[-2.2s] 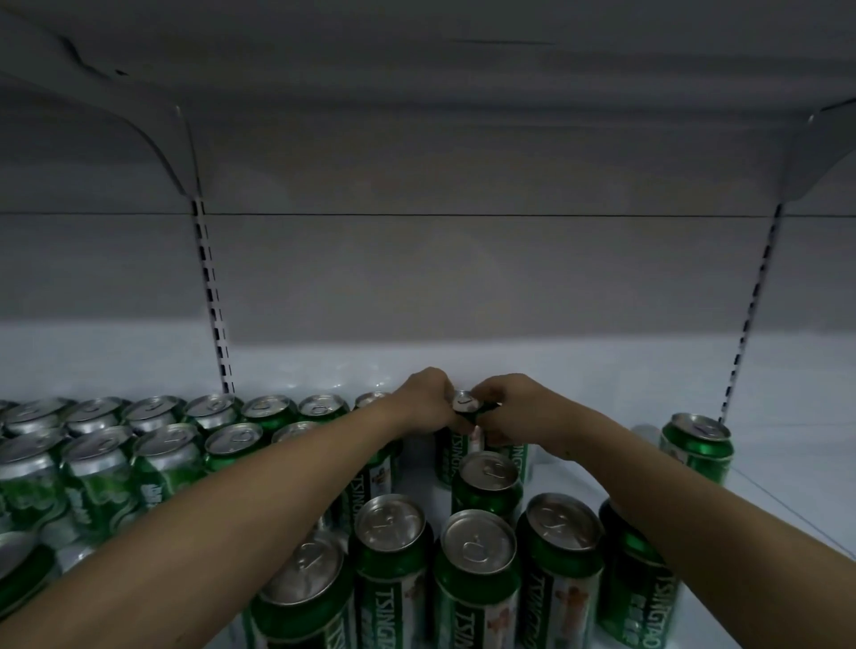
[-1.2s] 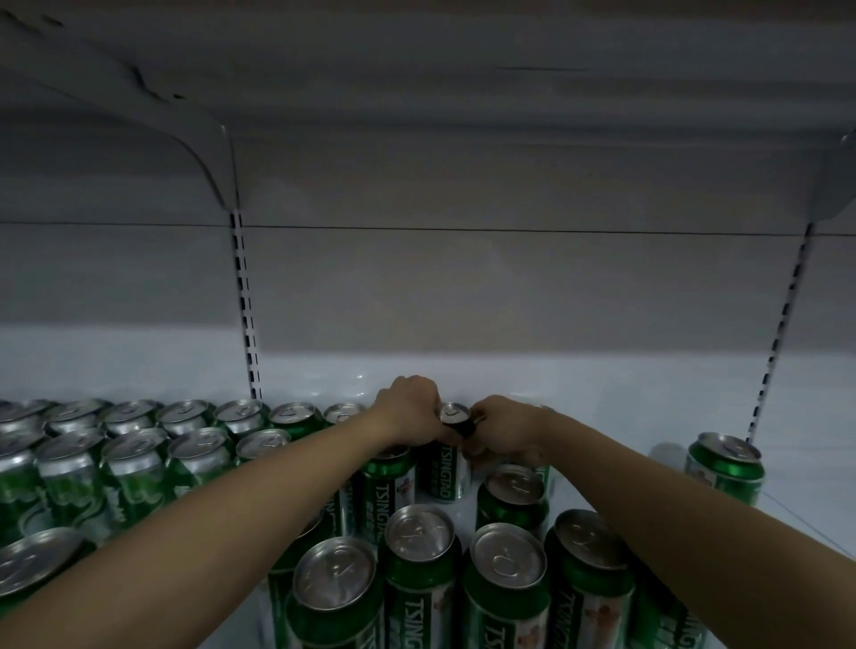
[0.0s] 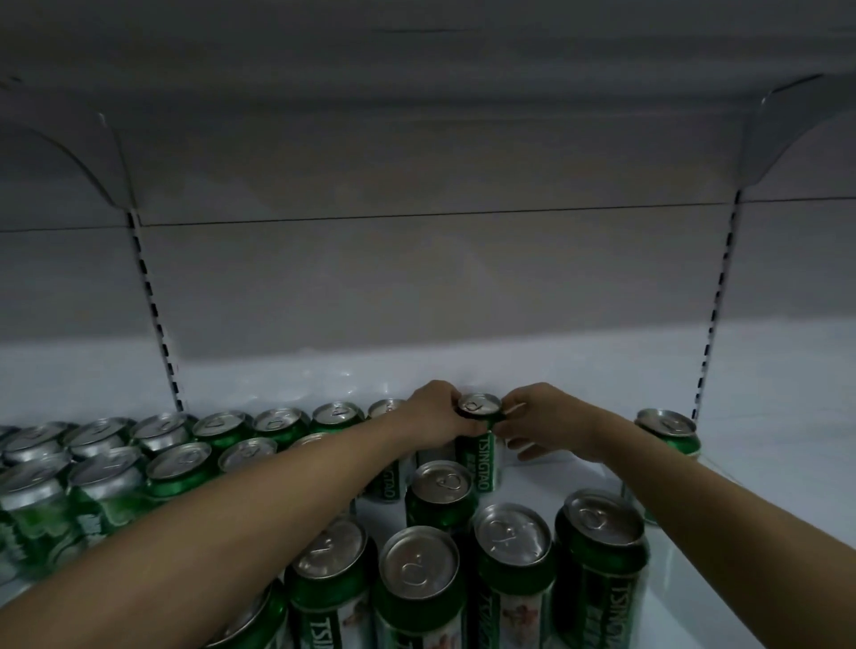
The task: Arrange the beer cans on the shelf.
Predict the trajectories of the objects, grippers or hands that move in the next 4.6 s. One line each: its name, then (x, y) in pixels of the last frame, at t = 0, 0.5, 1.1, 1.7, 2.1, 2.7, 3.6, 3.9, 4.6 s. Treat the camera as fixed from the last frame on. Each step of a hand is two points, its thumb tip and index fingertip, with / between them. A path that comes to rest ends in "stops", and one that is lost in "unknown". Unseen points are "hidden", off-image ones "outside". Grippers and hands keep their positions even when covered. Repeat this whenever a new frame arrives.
green Tsingtao beer can: (477, 442) (476, 424) (416, 367) (365, 446) (363, 482) (377, 476) stops
green Tsingtao beer can: (254, 625) (254, 625) (254, 625) (254, 625) (254, 625) (254, 625) (254, 625) (254, 625) outside
left hand: (486, 429)/(471, 419) (489, 402)/(468, 398) (432, 315)/(425, 303) (392, 408)/(388, 386) (387, 464)/(364, 456) (373, 421)/(370, 390) (390, 461)/(396, 441) (289, 452)/(301, 438) outside/(185, 595)
right hand: (497, 431)/(495, 426) (498, 408)/(493, 401) (445, 331)/(438, 321) (384, 434)/(392, 399) (385, 483)/(384, 455) (366, 412)/(368, 397) (457, 419)/(443, 421) (308, 482)/(295, 481) outside/(196, 589)

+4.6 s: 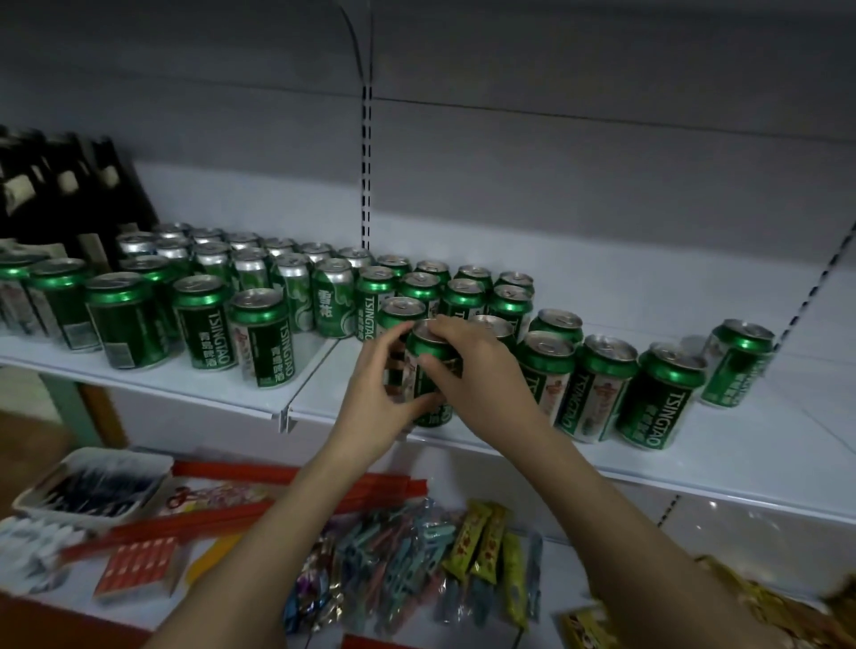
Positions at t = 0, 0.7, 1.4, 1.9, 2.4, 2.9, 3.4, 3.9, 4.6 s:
green Tsingtao beer can: (431, 375) (437, 352) (568, 210) (592, 257) (555, 300) (557, 293) stops
left hand: (444, 389)/(417, 322) (450, 373)/(412, 293) (572, 211)/(556, 146) (610, 219)/(599, 220) (563, 288)/(549, 285) (560, 238)/(560, 236) (457, 228)/(468, 225) (387, 326)/(384, 315) (384, 319)/(376, 297)
right hand: (422, 354)/(422, 321) (473, 304)/(468, 281) (591, 164)/(584, 159) (596, 236)/(600, 221) (553, 305)/(560, 289) (581, 235)/(583, 238) (486, 222)/(483, 229) (398, 300)/(409, 274) (399, 333)/(419, 291)

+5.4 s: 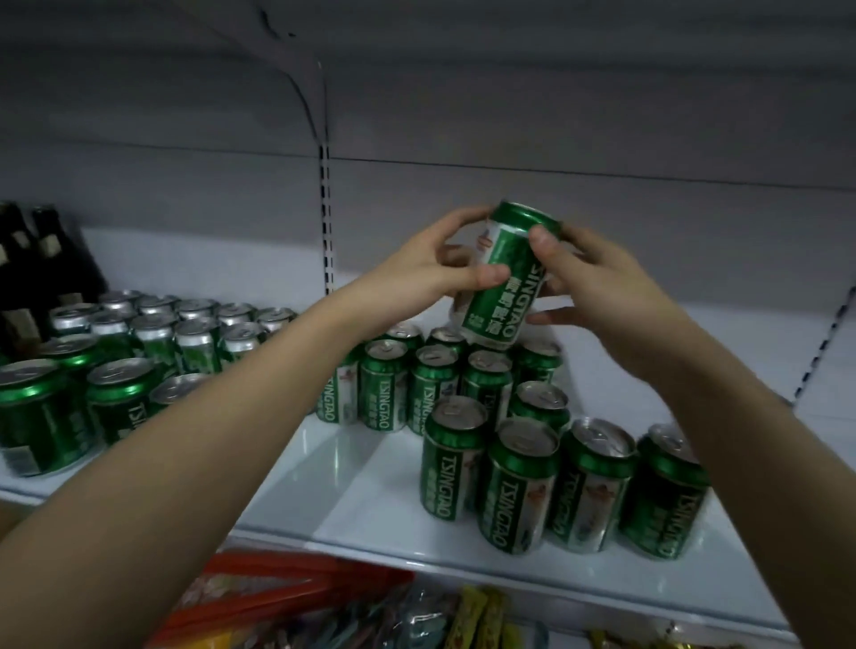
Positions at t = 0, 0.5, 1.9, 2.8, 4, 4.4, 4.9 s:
green Tsingtao beer can: (504, 276) (567, 330) (540, 374) stops
green Tsingtao beer can: (453, 458) (453, 458) (453, 458) (423, 442) (312, 409) stops
left hand: (502, 273)/(497, 212) (572, 323)/(574, 279) (529, 352)/(540, 345) (417, 456)/(405, 403) (303, 368)/(291, 324) (389, 340)/(394, 309) (542, 507)/(515, 422)
right hand: (530, 231)/(521, 228) (570, 304)/(582, 286) (588, 328)/(574, 329) (412, 421)/(423, 383) (336, 365)/(343, 342) (427, 322)/(419, 316) (522, 464)/(515, 416)

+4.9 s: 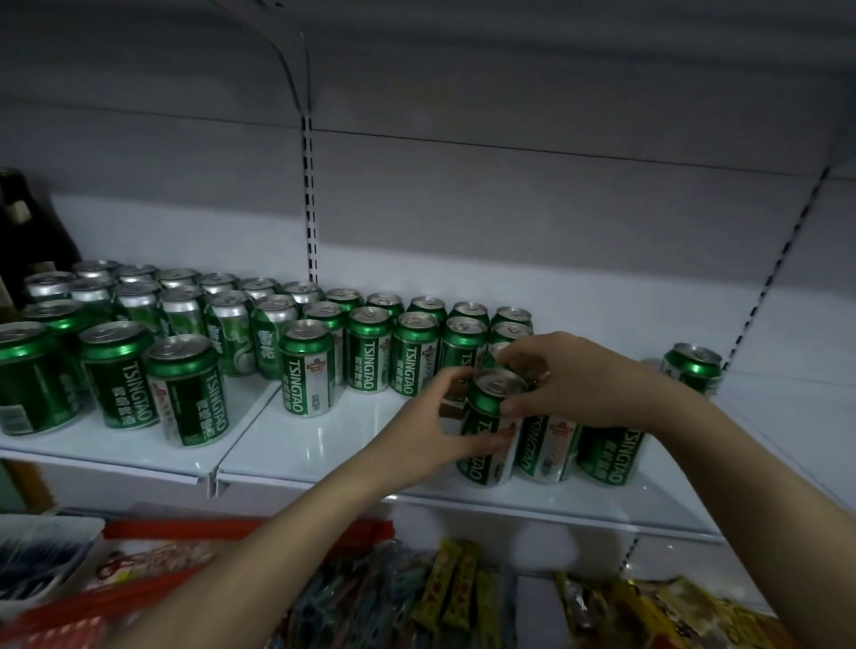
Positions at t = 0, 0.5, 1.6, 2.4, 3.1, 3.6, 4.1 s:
green Tsingtao beer can: (490, 428) (477, 409) (357, 377) (361, 364) stops
green Tsingtao beer can: (548, 446) (548, 446) (548, 446) (548, 446) (554, 425) (552, 426) (516, 400)
left hand: (512, 437)/(489, 371) (482, 418)/(468, 356) (359, 356)/(378, 319) (394, 334)/(402, 304) (554, 429)/(533, 379) (561, 431)/(538, 383) (533, 400)/(514, 326)
right hand: (495, 405)/(489, 366) (478, 387)/(475, 335) (355, 404)/(381, 371) (407, 354)/(412, 335) (550, 367)/(558, 343) (537, 405)/(548, 364) (506, 365)/(519, 323)

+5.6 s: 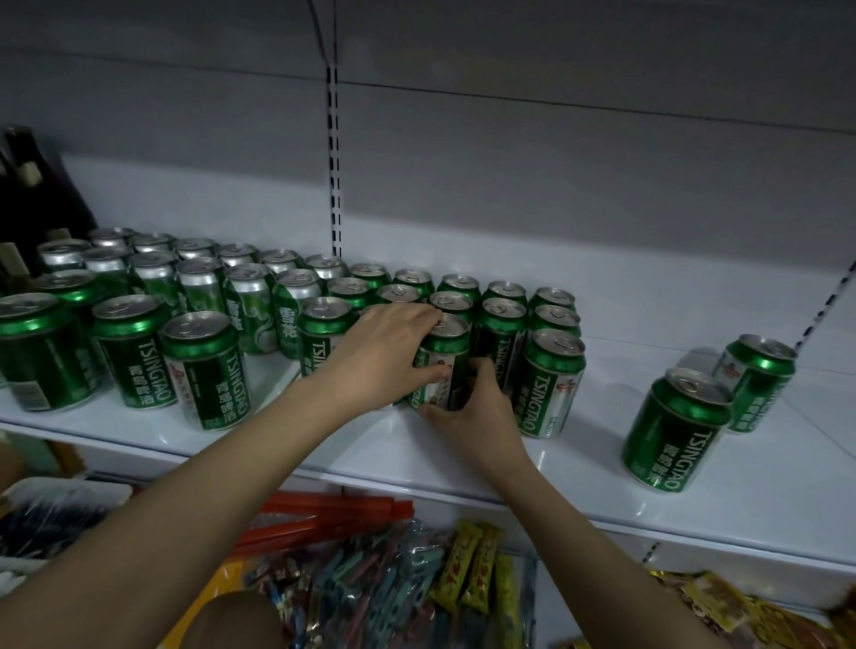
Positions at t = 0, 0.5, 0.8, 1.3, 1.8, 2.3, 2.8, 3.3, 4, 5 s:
green Tsingtao beer can: (547, 383) (547, 383) (547, 383) (553, 384) (510, 375) (501, 374) (513, 364) stops
green Tsingtao beer can: (677, 430) (677, 430) (677, 430) (677, 430) (677, 430) (677, 430) (677, 430) (694, 434) (678, 426) (561, 384)
left hand: (452, 365)/(443, 301) (514, 336)/(516, 295) (562, 355)/(556, 308) (573, 367)/(562, 312) (522, 372)/(520, 304) (514, 373)/(507, 308) (600, 303)/(600, 284) (725, 420)/(706, 366) (722, 419)/(707, 359) (577, 378)/(582, 333)
right hand: (421, 404)/(454, 369) (490, 380)/(489, 363) (580, 373)/(596, 358) (541, 405)/(563, 371) (501, 397)/(519, 362) (492, 394)/(509, 351) (630, 309)/(630, 291) (734, 410)/(723, 382) (647, 464)/(693, 401) (525, 408)/(570, 372)

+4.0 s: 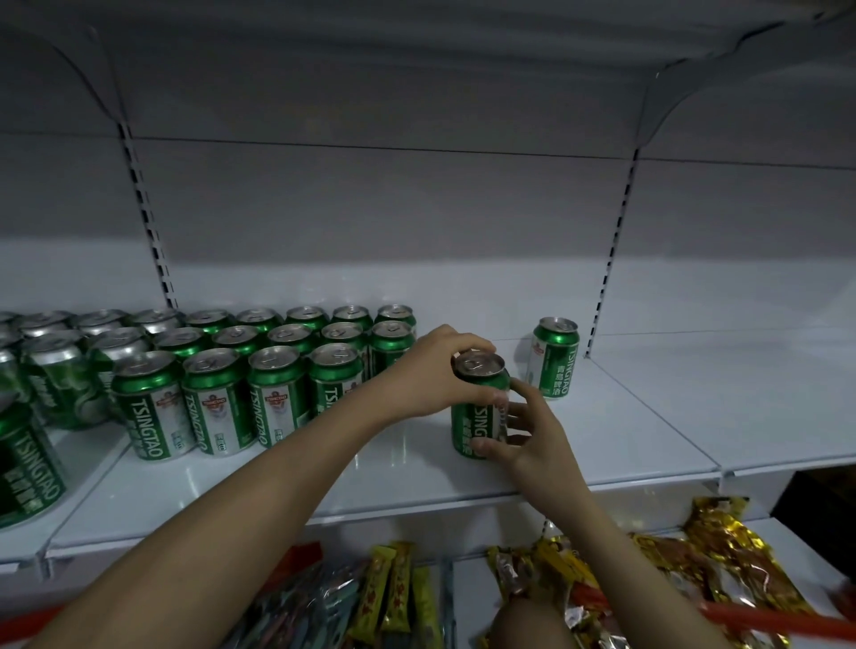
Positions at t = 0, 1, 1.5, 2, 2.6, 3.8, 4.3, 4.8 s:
green Tsingtao beer can: (479, 404) (393, 390) (391, 382) stops
green Tsingtao beer can: (554, 356) (554, 356) (554, 356) (554, 356) (547, 346) (438, 337) (432, 340) (432, 340)
left hand: (505, 391)/(497, 344) (403, 382)/(408, 341) (466, 332)/(469, 297) (546, 342)/(525, 306) (551, 327)/(538, 319) (443, 334)/(432, 316) (441, 308)/(427, 293) (352, 273)/(334, 266)
right hand: (472, 443)/(496, 381) (370, 419)/(407, 377) (437, 368)/(440, 350) (559, 369)/(585, 348) (546, 365)/(566, 343) (426, 363)/(446, 340) (446, 313)/(458, 309) (355, 264)/(363, 272)

